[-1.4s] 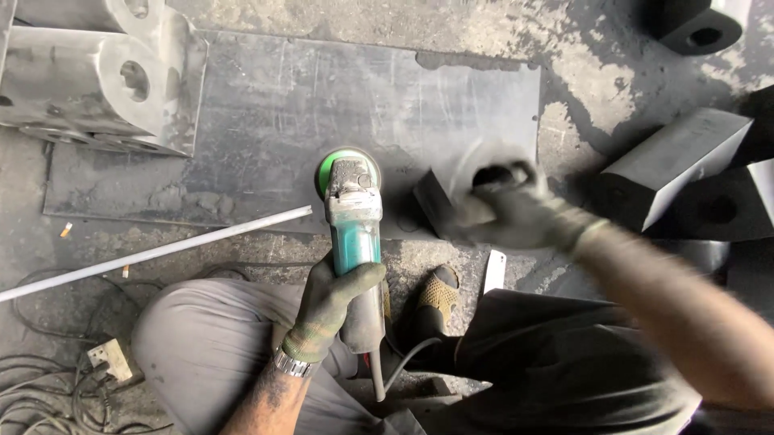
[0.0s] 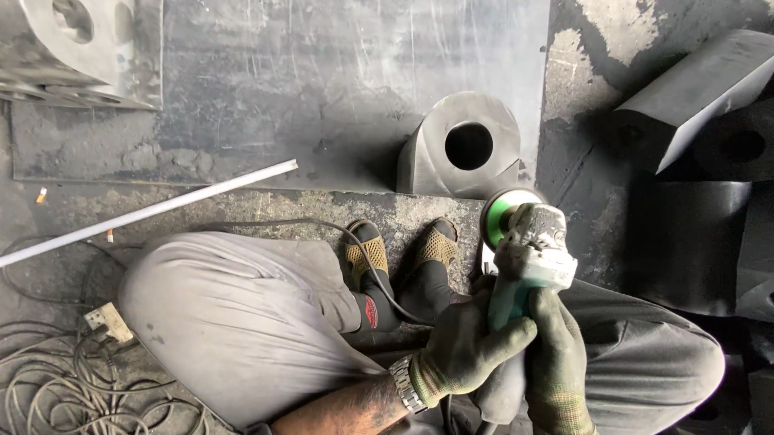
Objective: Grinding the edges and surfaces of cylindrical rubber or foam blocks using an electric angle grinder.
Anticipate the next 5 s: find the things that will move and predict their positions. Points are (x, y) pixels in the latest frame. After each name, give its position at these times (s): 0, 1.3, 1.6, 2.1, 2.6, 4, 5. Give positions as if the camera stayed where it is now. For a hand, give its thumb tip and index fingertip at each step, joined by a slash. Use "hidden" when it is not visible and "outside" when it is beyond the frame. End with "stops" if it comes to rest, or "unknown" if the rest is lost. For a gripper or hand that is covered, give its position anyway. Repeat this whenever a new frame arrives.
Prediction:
teal angle grinder with green disc: (520, 294) (472, 290) (459, 284) (471, 287) (481, 287) (585, 307) (516, 304)
dark D-shaped rubber block with hole: (462, 147) (462, 147) (462, 147) (462, 147) (462, 147) (462, 147) (450, 165)
left hand: (526, 336)/(523, 313) (465, 326)/(473, 316) (453, 320)/(463, 305) (466, 321)/(475, 314) (475, 317)/(484, 310) (587, 352)/(547, 318) (449, 145)/(447, 102)
right hand: (548, 298)/(523, 282) (479, 290)/(471, 273) (467, 287)/(460, 269) (479, 288)/(469, 272) (491, 292)/(480, 278) (604, 323)/(576, 305) (494, 316)/(497, 294)

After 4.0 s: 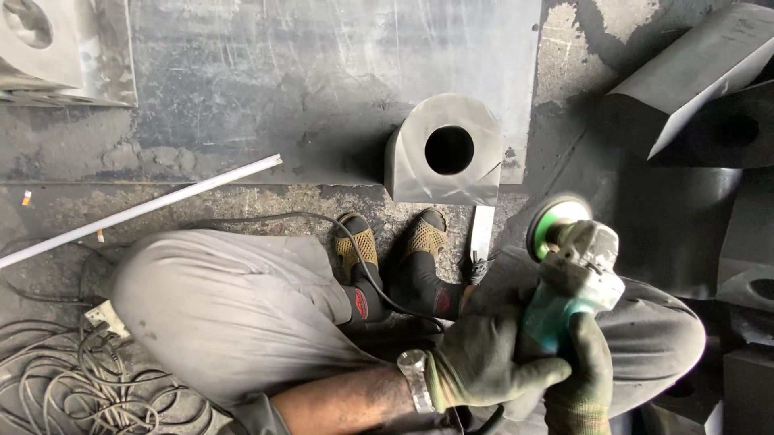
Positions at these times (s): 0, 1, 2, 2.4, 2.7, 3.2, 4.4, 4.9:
teal angle grinder with green disc: (565, 308) (498, 303) (485, 290) (480, 284) (505, 295) (494, 280) (509, 286) (508, 293)
dark D-shaped rubber block with hole: (446, 151) (438, 160) (437, 161) (439, 160) (437, 162) (435, 161) (439, 164) (433, 161)
left hand: (558, 360)/(525, 321) (435, 142)/(433, 96) (423, 118)/(429, 97) (420, 116)/(430, 100) (416, 115)/(426, 100) (411, 114)/(424, 103) (411, 112)/(423, 106) (431, 147)/(400, 99)
right hand: (585, 321)/(560, 299) (475, 315)/(481, 291) (467, 309)/(473, 282) (461, 303)/(468, 273) (485, 309)/(491, 291) (475, 298)/(482, 267) (488, 300)/(493, 279) (489, 311)/(493, 282)

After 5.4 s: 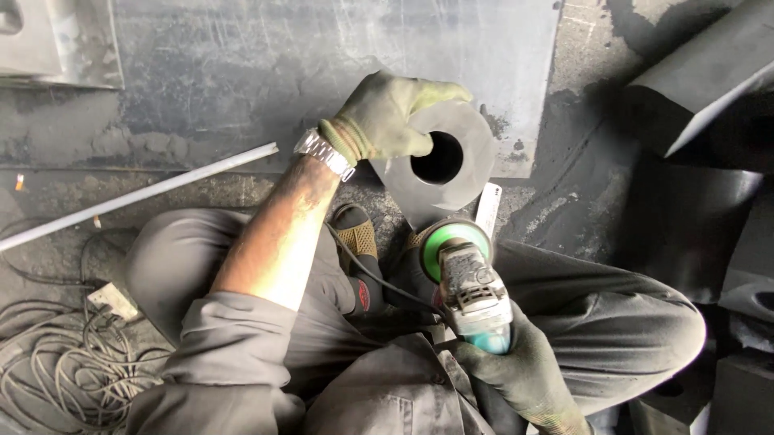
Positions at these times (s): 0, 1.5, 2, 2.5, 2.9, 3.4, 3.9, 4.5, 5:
teal angle grinder with green disc: (481, 324) (510, 295) (503, 300) (484, 298) (495, 285) (466, 319) (466, 310) stops
left hand: (422, 139)/(460, 89) (430, 137)/(451, 91) (430, 137)/(449, 92) (429, 119)/(448, 92) (429, 119)/(448, 92) (428, 116)/(445, 88) (424, 117)/(440, 89) stops
right hand: (459, 351)/(466, 297) (490, 317)/(494, 281) (484, 323)/(487, 281) (467, 321)/(468, 272) (475, 316)/(477, 271) (452, 348)/(453, 292) (443, 335)/(448, 287) stops

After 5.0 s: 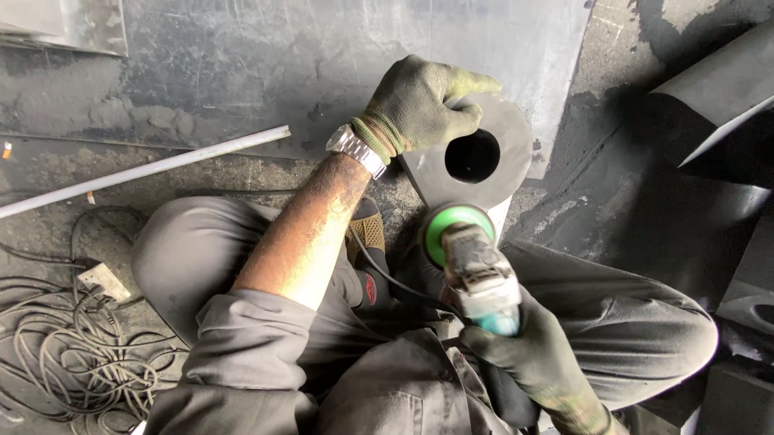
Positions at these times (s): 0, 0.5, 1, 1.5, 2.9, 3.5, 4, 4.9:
teal angle grinder with green disc: (491, 312) (501, 318) (510, 312) (505, 312) (492, 304) (469, 312) (473, 300) (523, 319)
left hand: (472, 111)/(490, 83) (471, 112)/(493, 85) (473, 111)/(494, 82) (471, 106)/(491, 78) (469, 105)/(489, 77) (467, 104)/(488, 81) (470, 97)/(488, 86) (444, 148)/(410, 60)
right hand: (472, 335)/(481, 283) (482, 337)/(488, 295) (486, 338)/(489, 296) (485, 343)/(485, 294) (469, 329)/(471, 284) (453, 340)/(457, 288) (459, 333)/(462, 276) (499, 333)/(507, 306)

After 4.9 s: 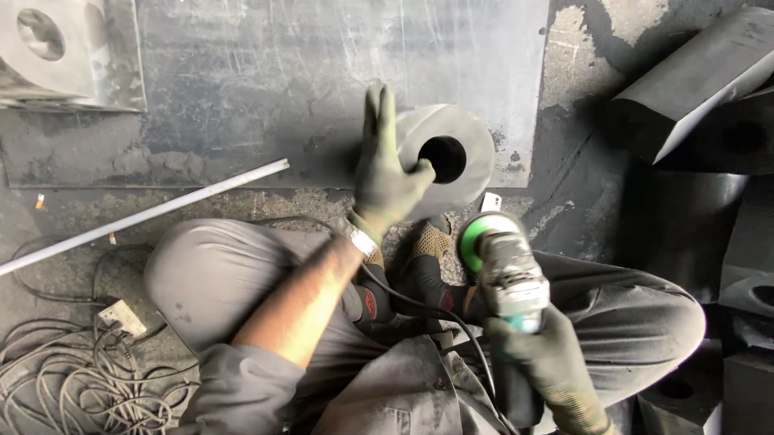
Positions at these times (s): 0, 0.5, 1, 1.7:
teal angle grinder with green disc: (515, 314) (465, 311) (451, 299) (487, 305)
left hand: (425, 160)/(384, 84) (428, 158)/(441, 64) (441, 141)/(429, 63) (442, 130)/(425, 69)
right hand: (493, 329)/(500, 304) (442, 330)/(448, 296) (432, 317)/(439, 283) (468, 324)/(473, 290)

